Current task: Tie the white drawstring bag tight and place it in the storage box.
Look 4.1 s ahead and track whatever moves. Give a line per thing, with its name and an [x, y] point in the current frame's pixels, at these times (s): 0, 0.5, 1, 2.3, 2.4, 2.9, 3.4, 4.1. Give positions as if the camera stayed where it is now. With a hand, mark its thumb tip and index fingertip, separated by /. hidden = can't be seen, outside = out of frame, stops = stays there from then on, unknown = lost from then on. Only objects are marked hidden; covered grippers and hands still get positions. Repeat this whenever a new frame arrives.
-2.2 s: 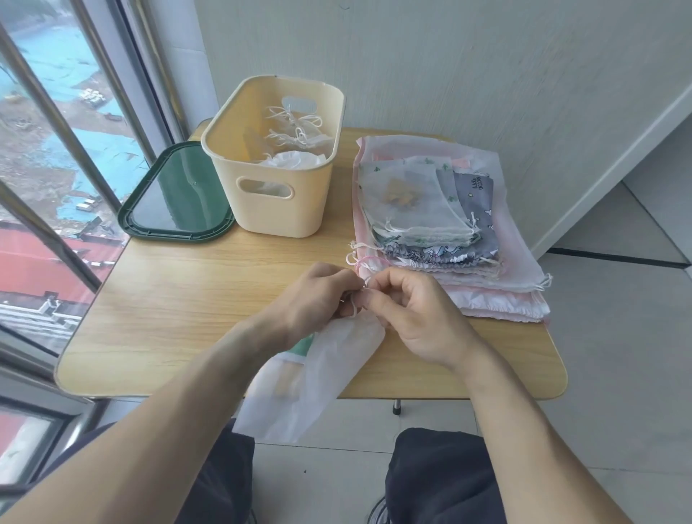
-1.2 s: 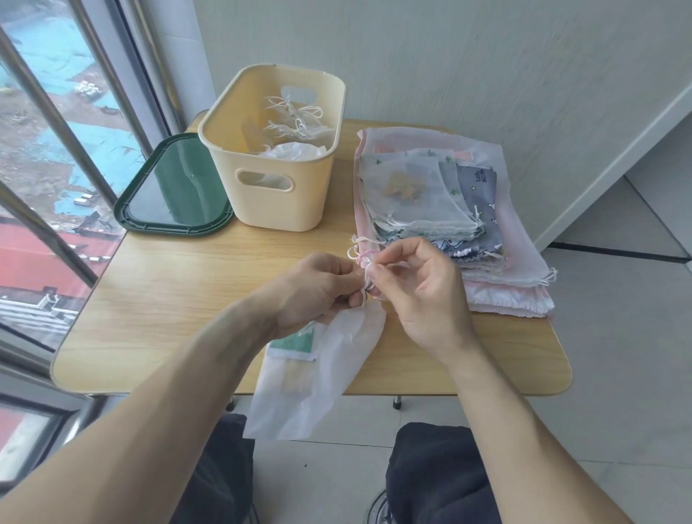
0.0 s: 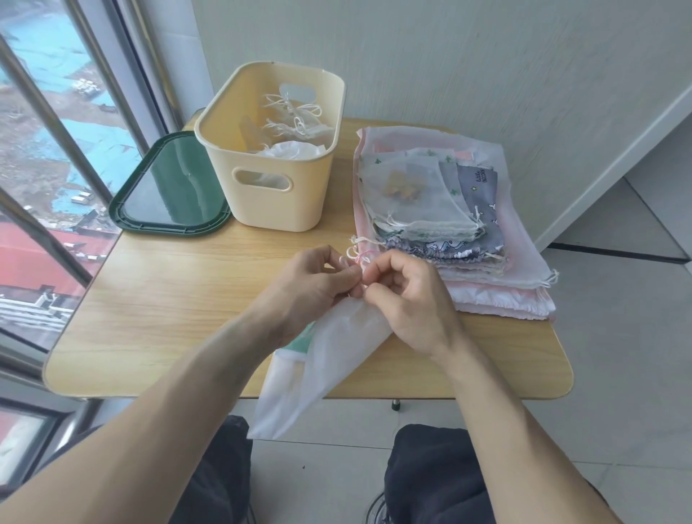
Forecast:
white drawstring bag with green packet: [316, 359] [314, 347] [319, 344] [306, 340] [305, 338] [295, 340] [327, 328] [354, 259]
left hand: [368, 271]/[352, 276] [377, 272]/[363, 276] [379, 265]/[351, 270] [336, 257]/[324, 269] [335, 257]/[323, 268] [336, 260]/[323, 272] [356, 265]/[334, 252] [342, 237]/[309, 212]
right hand: [368, 291]/[365, 288] [367, 291]/[370, 295] [365, 284]/[382, 293] [351, 315]/[361, 333] [350, 318]/[366, 339] [351, 340]/[370, 358] [386, 251]/[398, 246] [354, 280]/[373, 225]

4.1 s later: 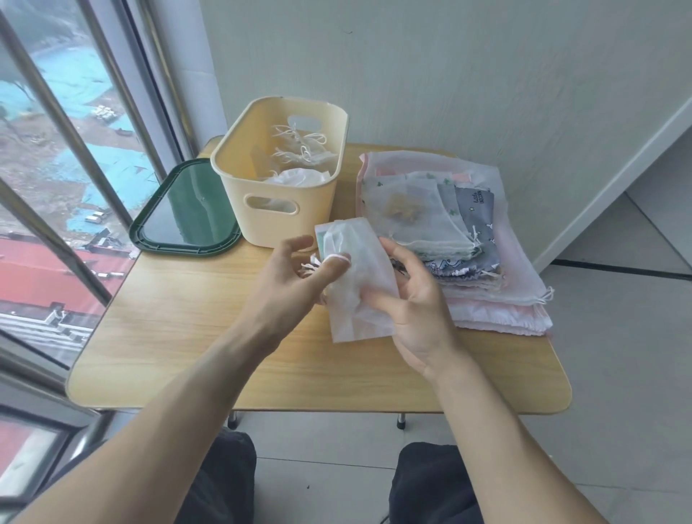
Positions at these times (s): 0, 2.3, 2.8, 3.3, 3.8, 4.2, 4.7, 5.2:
white drawstring bag with green packet: [356, 278] [300, 155] stops
white drawstring bag with tan pieces: [409, 213] [409, 213] [409, 214] [384, 226] [373, 233] [360, 258] [359, 258] [354, 269]
left hand: [345, 257]/[315, 234] [310, 89]/[319, 87] [411, 263]/[421, 240] [372, 262]/[364, 251] [334, 258]/[337, 246] [296, 286]/[296, 287] [275, 235]/[271, 265] [311, 251]/[287, 285]
right hand: [357, 297]/[374, 245] [404, 241]/[404, 235] [455, 257]/[452, 237] [409, 271]/[423, 255] [409, 263]/[408, 252] [367, 313]/[369, 300] [388, 311]/[386, 298] [389, 305]/[380, 308]

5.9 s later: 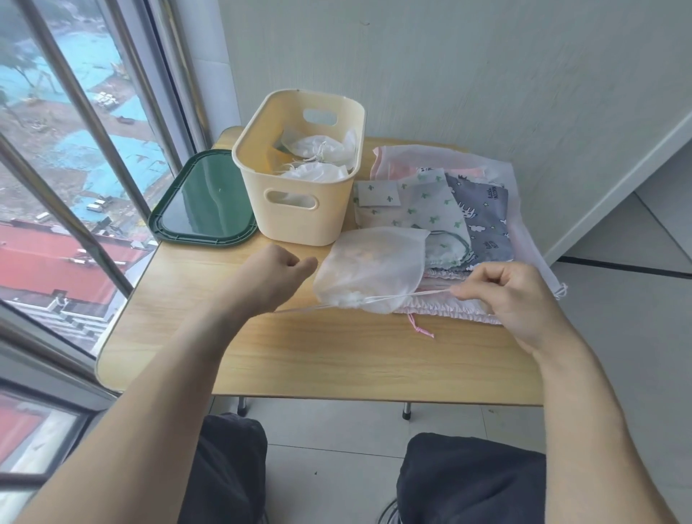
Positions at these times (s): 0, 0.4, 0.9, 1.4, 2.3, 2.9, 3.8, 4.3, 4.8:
white drawstring bag with tan pieces: [371, 268] [376, 272] [372, 275] [367, 276] [381, 265] [379, 268] [375, 278] [368, 280] [358, 283]
left hand: [312, 258]/[285, 281] [333, 217]/[330, 251] [352, 254]/[355, 233] [350, 320]/[299, 330] [356, 284]/[350, 294] [372, 274]/[374, 276] [368, 272]/[363, 281] [368, 277]/[363, 289] [375, 290]/[357, 322]
right hand: [449, 290]/[463, 301] [456, 289]/[467, 301] [393, 275]/[394, 291] [384, 259]/[387, 283] [359, 309]/[374, 312] [374, 284]/[368, 304] [367, 297]/[367, 299] [370, 294]/[358, 308] [366, 285]/[369, 312]

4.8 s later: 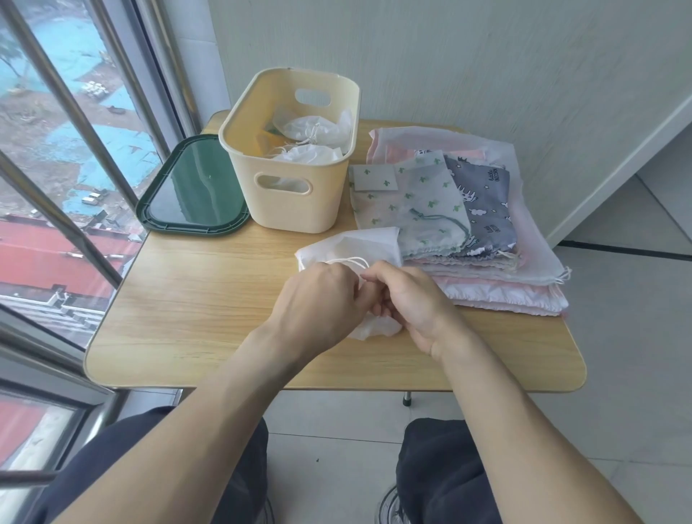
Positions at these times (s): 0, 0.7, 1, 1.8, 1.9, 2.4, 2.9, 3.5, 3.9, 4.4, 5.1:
white drawstring bag with tan pieces: [355, 270] [351, 282] [354, 272] [348, 281] [346, 277] [345, 269] [336, 267] [345, 271] [342, 272] [341, 270] [353, 267]
left hand: [373, 277]/[355, 310] [368, 306]/[353, 310] [367, 285]/[363, 275] [355, 288]/[344, 295] [352, 280]/[333, 282] [353, 272]/[333, 273] [336, 260]/[335, 271] [350, 276]/[349, 287] [352, 291]/[346, 293] [337, 277]/[334, 283] [343, 256]/[329, 276]
right hand: [363, 272]/[366, 300] [368, 275]/[364, 300] [370, 267]/[366, 292] [355, 301]/[373, 266] [353, 291]/[373, 270] [356, 277]/[363, 266] [363, 288]/[359, 313] [403, 261]/[401, 225] [362, 296]/[363, 290] [377, 289]/[380, 295] [396, 293]/[407, 301]

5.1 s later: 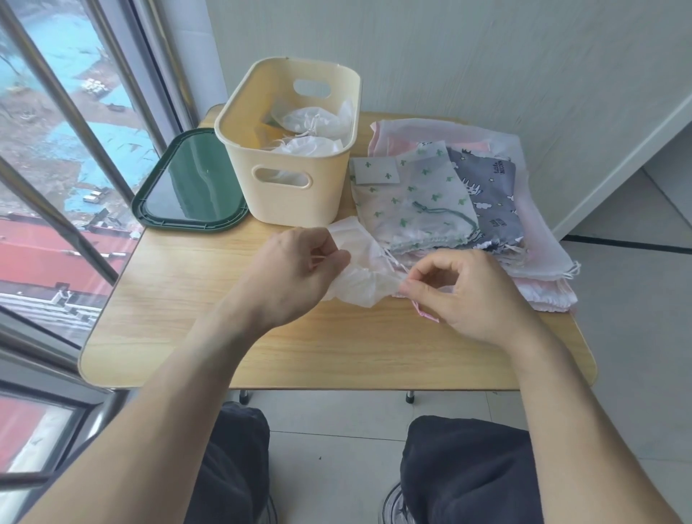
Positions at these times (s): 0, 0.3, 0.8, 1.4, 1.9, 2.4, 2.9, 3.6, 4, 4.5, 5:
white drawstring bag with tan pieces: [355, 263] [341, 279] [326, 284] [330, 297] [332, 296] [332, 303] [336, 303] [328, 293] [326, 291] [323, 285] [320, 282]
left hand: [344, 252]/[330, 272] [359, 243]/[350, 276] [370, 275]/[375, 292] [391, 309]/[393, 331] [377, 285]/[373, 310] [377, 296]/[371, 317] [377, 303]/[374, 315] [379, 281]/[370, 287] [380, 291]/[367, 295] [386, 276]/[381, 281] [381, 265]/[371, 270]
right hand: [399, 289]/[411, 298] [389, 314]/[405, 316] [386, 286]/[394, 297] [378, 281]/[388, 299] [384, 301]/[393, 295] [375, 312]/[386, 310] [390, 287]/[398, 291] [385, 303]/[387, 300] [376, 311]/[386, 306] [378, 294]/[393, 296] [381, 285]/[389, 286]

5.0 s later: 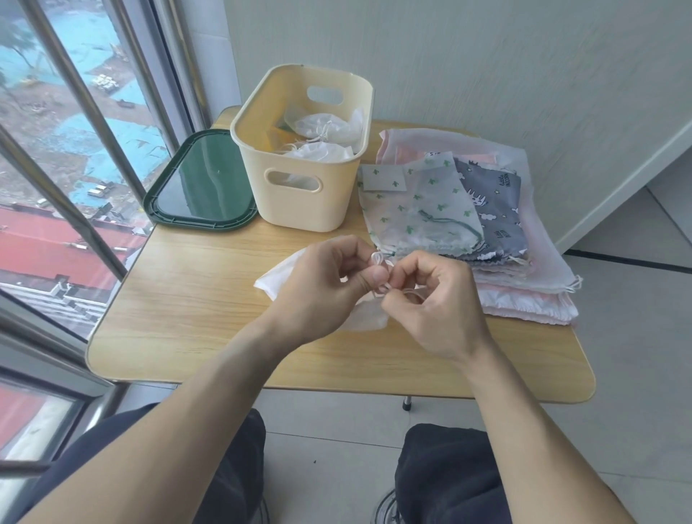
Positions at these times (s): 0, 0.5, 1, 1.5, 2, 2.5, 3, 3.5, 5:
white drawstring bag with tan pieces: [328, 284] [325, 283] [327, 286] [330, 288] [333, 286] [330, 279] [332, 280] [361, 260] [329, 106]
left hand: [387, 270]/[377, 276] [374, 261]/[368, 275] [354, 251]/[347, 274] [358, 262]/[351, 281] [361, 266]/[355, 283] [371, 243]/[366, 280] [335, 262]/[354, 263] [340, 249]/[324, 243] [314, 107]/[302, 100]
right hand: [387, 290]/[394, 292] [378, 288]/[382, 277] [380, 297]/[390, 305] [383, 334]/[413, 346] [374, 348]/[406, 356] [382, 282]/[381, 312] [359, 280]/[378, 264] [373, 283]/[381, 249] [438, 211]/[438, 203]

